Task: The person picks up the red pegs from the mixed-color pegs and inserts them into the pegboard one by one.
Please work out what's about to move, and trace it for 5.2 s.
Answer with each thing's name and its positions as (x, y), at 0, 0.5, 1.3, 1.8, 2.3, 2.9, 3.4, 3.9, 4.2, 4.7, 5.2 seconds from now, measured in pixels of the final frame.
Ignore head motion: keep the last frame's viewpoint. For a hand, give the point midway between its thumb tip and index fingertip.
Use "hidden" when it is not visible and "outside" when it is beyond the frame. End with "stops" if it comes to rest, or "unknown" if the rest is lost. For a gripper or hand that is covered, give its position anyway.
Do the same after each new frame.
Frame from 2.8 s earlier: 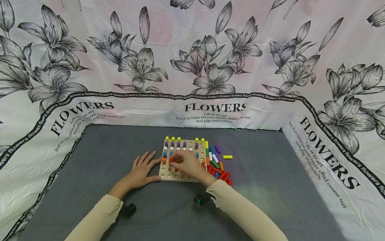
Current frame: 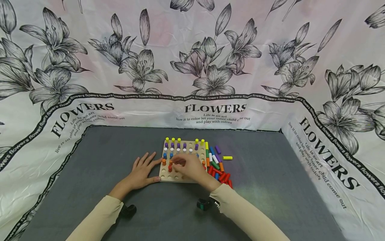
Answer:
right hand: (175, 162) (185, 159) (211, 158) (217, 164) (219, 167) stops

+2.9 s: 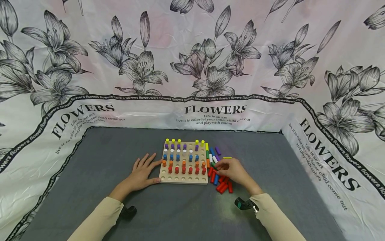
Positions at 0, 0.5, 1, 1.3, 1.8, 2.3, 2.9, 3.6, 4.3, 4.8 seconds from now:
red peg: (217, 172) (217, 172) (218, 172) (217, 172) (216, 171) (216, 169) (212, 162) (202, 159) (191, 158) (182, 159)
right hand: (219, 170) (219, 170) (217, 170) (217, 171) (217, 170) (217, 168) (214, 162) (204, 159) (193, 158) (184, 159)

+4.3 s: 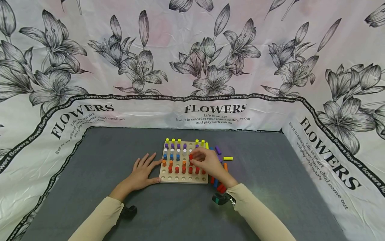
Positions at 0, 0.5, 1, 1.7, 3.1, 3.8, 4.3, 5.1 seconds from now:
red peg: (191, 157) (182, 158) (174, 160) (166, 162) (164, 166) (164, 167) stops
right hand: (193, 158) (184, 159) (176, 160) (168, 162) (166, 166) (166, 166) (167, 165) (177, 161)

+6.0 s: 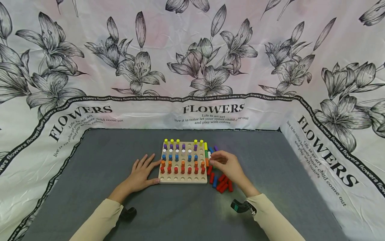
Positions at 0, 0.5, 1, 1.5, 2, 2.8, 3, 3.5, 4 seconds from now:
red peg: (230, 187) (230, 187) (230, 187) (230, 186) (230, 185) (233, 180) (233, 179) (231, 177) (227, 174)
right hand: (213, 159) (226, 164) (232, 174) (232, 180) (231, 183) (234, 180) (234, 179) (232, 176) (228, 174)

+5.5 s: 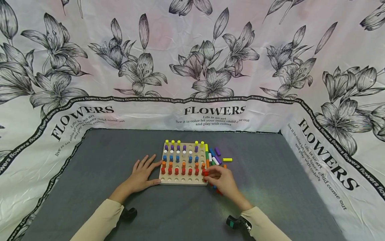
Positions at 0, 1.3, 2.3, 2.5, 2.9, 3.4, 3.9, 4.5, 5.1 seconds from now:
right hand: (208, 174) (206, 178) (227, 170) (229, 171) (230, 175) (230, 177) (229, 179) (227, 183) (226, 183)

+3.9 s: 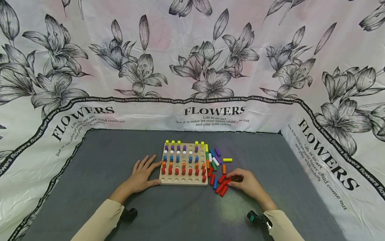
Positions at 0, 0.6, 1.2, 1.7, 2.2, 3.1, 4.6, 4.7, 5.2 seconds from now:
red peg: (227, 181) (227, 182) (227, 183) (224, 181) (218, 177) (211, 174) (200, 170) (199, 171) (197, 174)
right hand: (229, 180) (227, 183) (226, 183) (224, 181) (220, 179) (213, 174) (202, 171) (201, 171) (200, 174)

